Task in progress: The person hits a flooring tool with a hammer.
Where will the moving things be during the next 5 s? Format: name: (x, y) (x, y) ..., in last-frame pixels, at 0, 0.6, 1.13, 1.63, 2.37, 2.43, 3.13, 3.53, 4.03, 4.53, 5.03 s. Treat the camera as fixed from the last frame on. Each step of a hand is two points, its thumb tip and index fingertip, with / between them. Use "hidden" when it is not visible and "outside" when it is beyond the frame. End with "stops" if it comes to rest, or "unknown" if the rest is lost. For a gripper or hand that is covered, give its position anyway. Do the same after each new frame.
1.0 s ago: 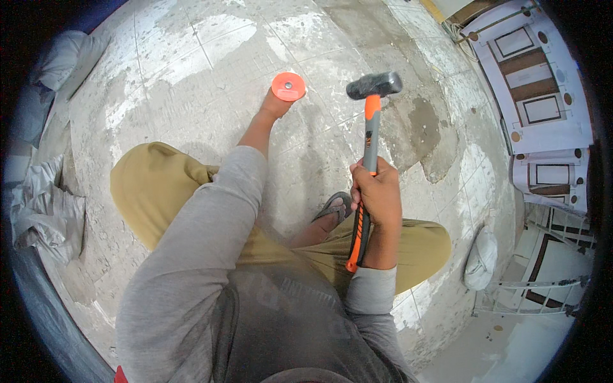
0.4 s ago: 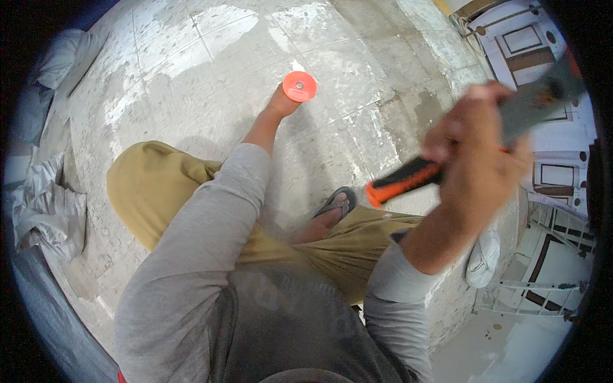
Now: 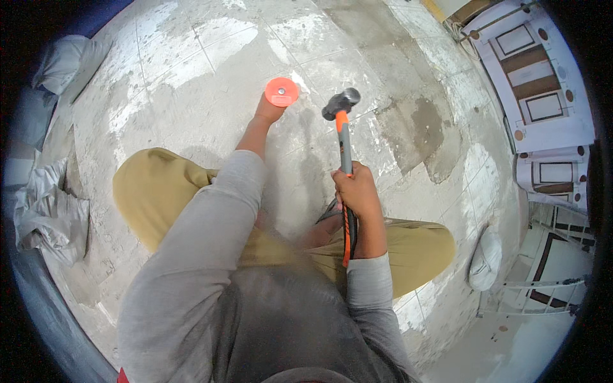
sledge hammer with orange and grey handle: (346, 161) (464, 122) (336, 164) (389, 147) (340, 170) (341, 170) (459, 126) (342, 163) (358, 166) (449, 94) (346, 161)
chisel with round orange hand guard: (280, 97) (297, 102) (296, 111) (300, 104) (290, 107) (284, 103) (303, 107) (310, 111) (280, 93) (298, 101) (274, 96)
left hand: (298, 99)/(295, 92) (309, 103)/(306, 95) (309, 111)/(308, 102) (314, 105)/(309, 98) (308, 110)/(304, 101) (300, 109)/(295, 100) (316, 109)/(311, 99) (327, 113)/(324, 102) (296, 89)/(288, 86) (308, 99)/(306, 94) (285, 93)/(281, 91)
right hand: (338, 173)/(341, 178) (435, 125)/(437, 129) (327, 180)/(331, 183) (369, 164)/(372, 167) (331, 173)/(337, 178) (329, 185)/(333, 192) (431, 132)/(432, 134) (334, 175)/(340, 179) (343, 177)/(347, 181) (414, 90)/(417, 96) (335, 173)/(339, 178)

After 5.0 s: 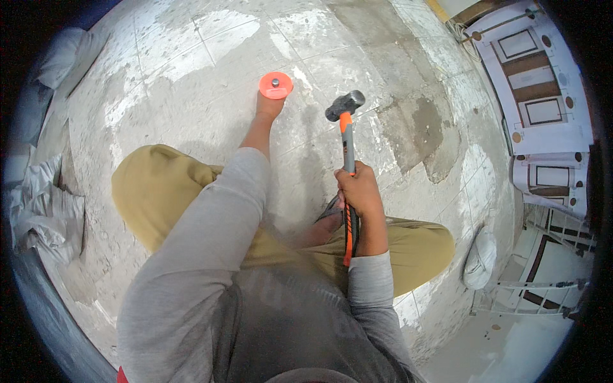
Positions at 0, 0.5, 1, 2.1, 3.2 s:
sledge hammer with orange and grey handle: (349, 161) (398, 145) (412, 135) (488, 161) (446, 168)
chisel with round orange hand guard: (275, 91) (297, 99) (314, 109) (332, 119) (333, 121)
left hand: (286, 88)/(283, 86) (312, 98)/(305, 92) (323, 112)/(321, 101) (339, 120)/(335, 115) (342, 121)/(337, 115)
right hand: (338, 173)/(342, 177) (378, 156)/(381, 161) (375, 144)/(378, 144) (474, 154)/(472, 154) (429, 171)/(428, 174)

